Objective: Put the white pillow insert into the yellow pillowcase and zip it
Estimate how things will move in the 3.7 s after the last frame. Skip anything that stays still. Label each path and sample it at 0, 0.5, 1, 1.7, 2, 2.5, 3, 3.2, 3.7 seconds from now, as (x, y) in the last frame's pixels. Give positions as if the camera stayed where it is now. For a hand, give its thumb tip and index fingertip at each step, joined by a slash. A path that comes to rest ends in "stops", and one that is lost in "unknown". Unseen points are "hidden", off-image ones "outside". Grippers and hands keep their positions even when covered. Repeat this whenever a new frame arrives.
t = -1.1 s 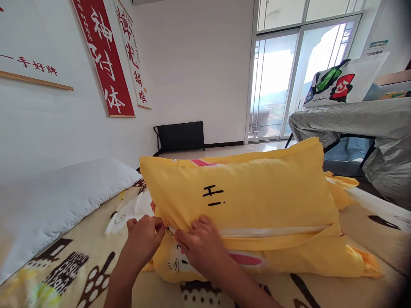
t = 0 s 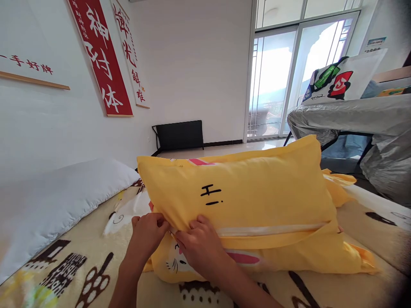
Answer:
pillow in yellow bunny pillowcase: (245, 208) (244, 208) (241, 208) (240, 209) (237, 210) (235, 211) (235, 211) (234, 212) (231, 213)
left hand: (166, 222)/(162, 234) (161, 236)/(175, 229) (166, 236)/(167, 241) (172, 227)/(163, 238) (174, 219)/(163, 232) (178, 234)/(172, 242) (183, 215)/(170, 227) (185, 213)/(179, 223) (202, 223)/(205, 215)
right hand: (184, 238)/(179, 238) (178, 233)/(176, 231) (177, 250)/(182, 241) (204, 224)/(203, 231) (209, 218)/(206, 224) (208, 216)/(203, 221) (206, 206)/(205, 209) (206, 210)/(204, 212) (210, 214)/(205, 211)

